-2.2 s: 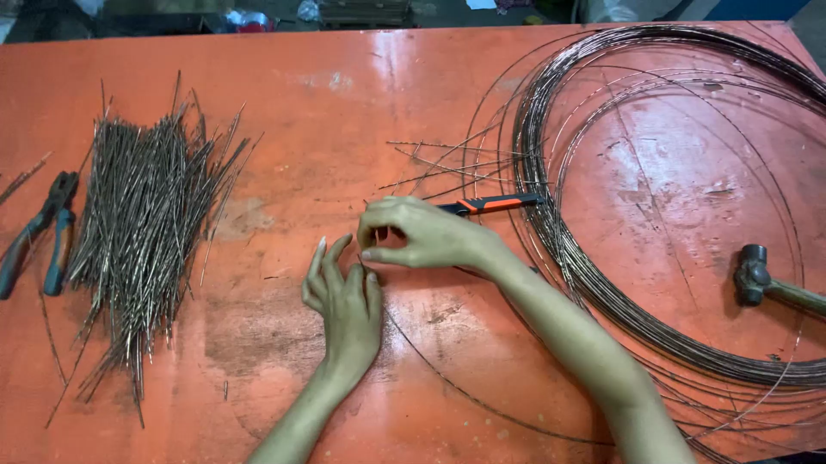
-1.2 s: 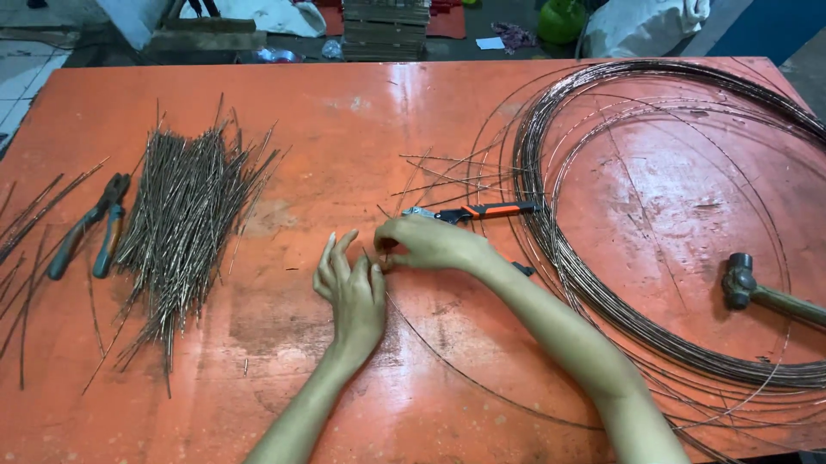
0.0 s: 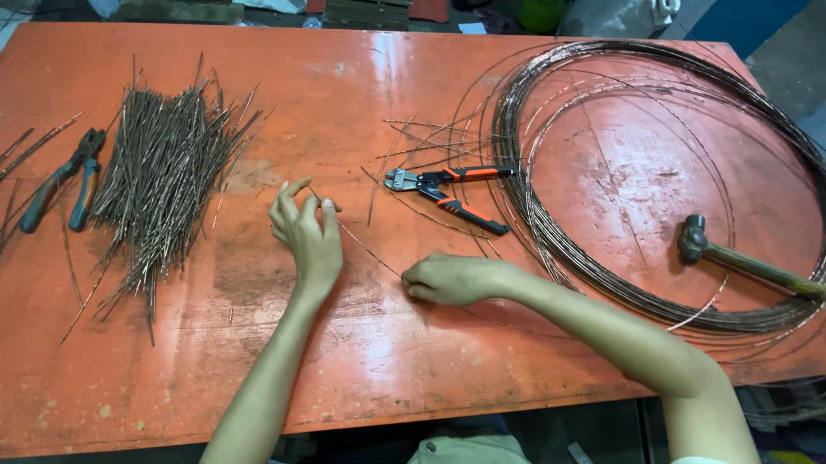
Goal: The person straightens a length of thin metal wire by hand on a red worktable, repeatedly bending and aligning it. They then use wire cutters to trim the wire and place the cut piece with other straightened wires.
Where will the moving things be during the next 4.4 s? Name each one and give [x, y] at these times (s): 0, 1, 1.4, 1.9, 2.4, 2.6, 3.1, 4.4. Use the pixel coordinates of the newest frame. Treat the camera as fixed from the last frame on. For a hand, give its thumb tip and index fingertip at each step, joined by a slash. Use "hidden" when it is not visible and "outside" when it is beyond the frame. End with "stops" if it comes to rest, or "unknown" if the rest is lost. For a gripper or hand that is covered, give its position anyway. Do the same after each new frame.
long thin wire strand: [385, 264] [399, 253] [399, 258] [397, 260] [398, 252] [410, 250] [420, 250] [639, 251]
left hand: [329, 205]/[333, 215] [383, 226]/[387, 238] [384, 232]/[387, 245] [376, 230]/[382, 247] [373, 221]/[383, 239] [381, 220]/[390, 235] [396, 222]/[408, 236] [696, 199]/[688, 208]
right hand: [408, 291]/[419, 296] [414, 271]/[419, 275] [414, 278]/[418, 281] [413, 283]/[419, 285] [415, 272]/[420, 272] [436, 268]/[441, 272] [447, 267]/[446, 262] [617, 288]/[616, 265]

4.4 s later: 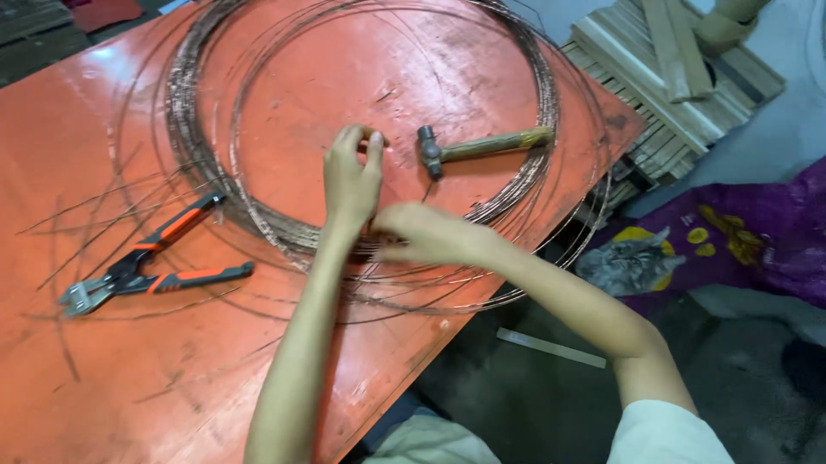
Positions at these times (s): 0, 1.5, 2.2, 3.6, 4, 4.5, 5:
long thin wire strand: [372, 213] [385, 171] [392, 167] [384, 164] [387, 160] [389, 164] [362, 204]
wooden-handled hammer: [480, 147] [446, 171] [479, 147] [397, 238] [386, 237] stops
left hand: [379, 135]/[383, 146] [384, 187]/[377, 180] [390, 184]/[383, 181] [383, 177]/[378, 180] [386, 172]/[383, 173] [392, 183]/[383, 179] [354, 213]/[342, 212]
right hand: [378, 258]/[368, 233] [425, 204]/[419, 186] [449, 171]/[447, 152] [400, 277]/[381, 278] [383, 145]/[388, 151] [405, 159]/[370, 155] [375, 184]/[349, 177]

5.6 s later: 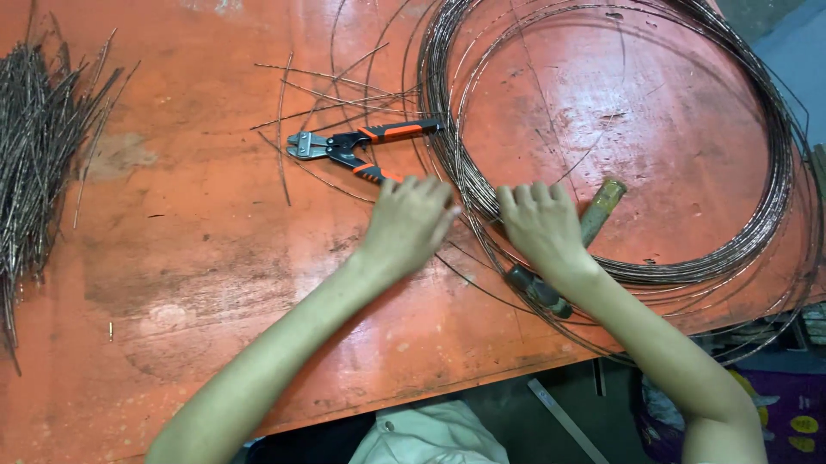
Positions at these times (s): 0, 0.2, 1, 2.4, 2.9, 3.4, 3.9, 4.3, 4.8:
long thin wire strand: [478, 215] [436, 218] [384, 245] [332, 217] [307, 210] [285, 215] [306, 231] [302, 227] [314, 220]
orange and black wire cutters: [355, 150] [355, 150] [359, 147] [467, 98] stops
small bunch of short wire pieces: [336, 94] [336, 94] [336, 94] [321, 103] [323, 101] [377, 48] [282, 128] [256, 131] [280, 141]
left hand: [455, 215]/[447, 202] [434, 235]/[424, 216] [375, 248]/[368, 243] [326, 221]/[311, 215] [297, 210]/[281, 207] [280, 218]/[263, 209] [304, 236]/[289, 229] [297, 229]/[284, 227] [279, 188]/[272, 181]
right hand: [512, 208]/[511, 203] [483, 203]/[483, 197] [370, 178]/[369, 122] [354, 119]/[335, 81] [361, 83]/[358, 84] [385, 49]/[380, 53] [298, 140]/[302, 136] [274, 180]/[277, 167] [332, 221]/[336, 216]

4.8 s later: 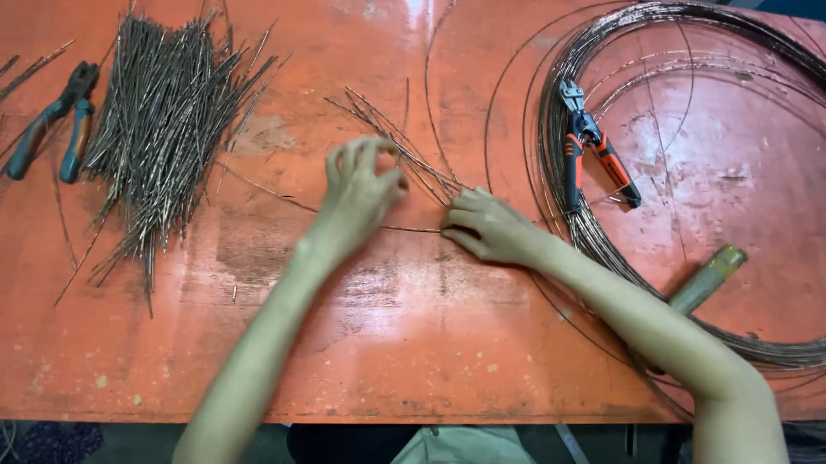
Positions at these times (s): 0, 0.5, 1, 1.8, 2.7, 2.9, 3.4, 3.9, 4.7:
long thin wire strand: [426, 231] [432, 228] [435, 229] [438, 229] [342, 261] [309, 240] [307, 232] [314, 237] [427, 226]
small bunch of short wire pieces: [400, 150] [406, 151] [405, 158] [393, 148] [188, 136] [199, 146] [174, 131] [196, 113] hidden
left hand: [399, 194]/[396, 188] [381, 155]/[402, 130] [396, 148]/[402, 143] [386, 136]/[392, 138] [157, 159]/[166, 143] [170, 152]/[179, 154] [163, 141]/[159, 134] [226, 146]/[215, 135] [370, 231]/[364, 210]
right hand: [443, 235]/[447, 230] [441, 233]/[447, 227] [442, 231]/[448, 223] [444, 228]/[452, 226] [357, 250]/[361, 247] [317, 235]/[328, 228] [313, 232]/[327, 226] [328, 237]/[334, 231] [474, 217]/[483, 212]

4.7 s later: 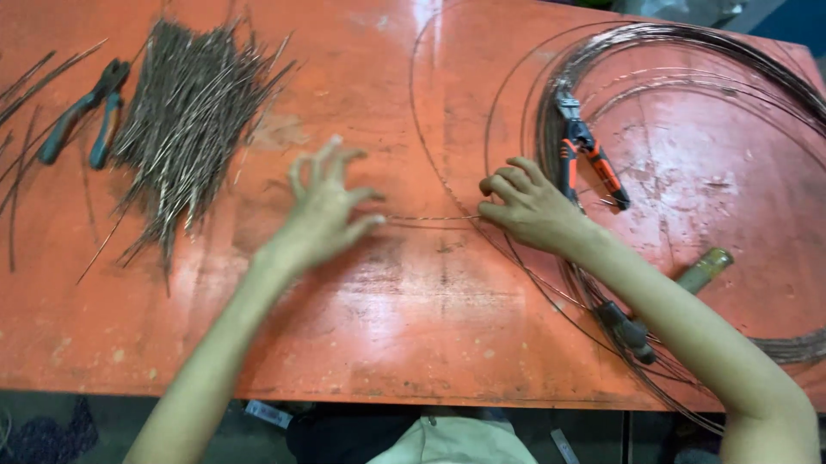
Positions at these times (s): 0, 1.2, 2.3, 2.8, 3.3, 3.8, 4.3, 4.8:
long thin wire strand: [432, 219] [450, 221] [465, 226] [462, 234] [451, 258] [449, 276] [446, 257] [436, 246]
left hand: [380, 222]/[375, 202] [402, 224]/[395, 217] [452, 226]/[454, 197] [445, 236]/[432, 197] [444, 266]/[420, 231] [445, 302]/[407, 250] [423, 246]/[415, 225] [411, 198]/[405, 184]
right hand: [477, 212]/[485, 208] [495, 232]/[513, 218] [481, 249]/[484, 234] [477, 261]/[491, 246] [473, 277]/[485, 248] [464, 282]/[481, 267] [460, 274]/[472, 274] [462, 273]/[470, 272]

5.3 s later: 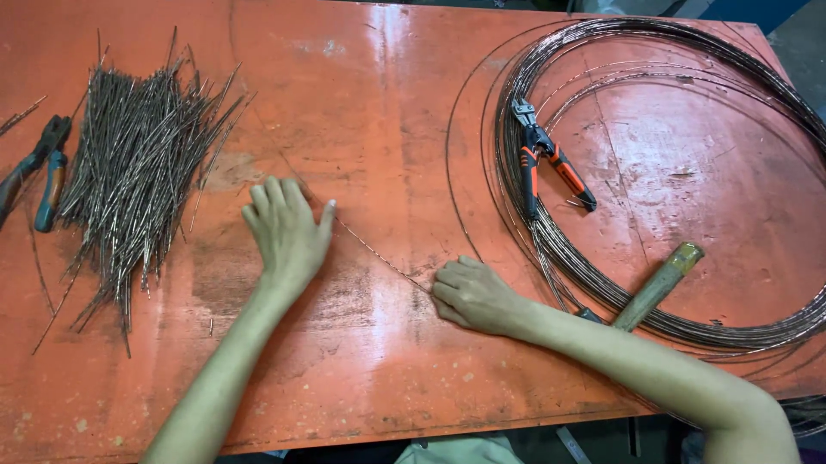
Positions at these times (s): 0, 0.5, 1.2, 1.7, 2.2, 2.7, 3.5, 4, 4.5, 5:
long thin wire strand: [385, 262] [371, 267] [341, 309] [317, 313] [150, 324] [168, 360] [146, 355] [241, 279] [294, 201] [261, 200]
left hand: [333, 208]/[300, 199] [322, 208]/[304, 201] [308, 253]/[296, 242] [253, 231]/[251, 235] [83, 191]/[83, 173] [176, 243]/[185, 229] [179, 245]/[179, 219] [320, 223]/[320, 206] [276, 214]/[280, 217] [207, 231]/[217, 229]
right hand: [431, 298]/[442, 296] [427, 308]/[440, 305] [317, 214]/[306, 200] [256, 219]/[251, 210] [175, 355]/[168, 344] [281, 165]/[250, 108] [175, 314]/[176, 314] [180, 345]/[189, 343] [215, 348]/[218, 337] [317, 208]/[288, 177]

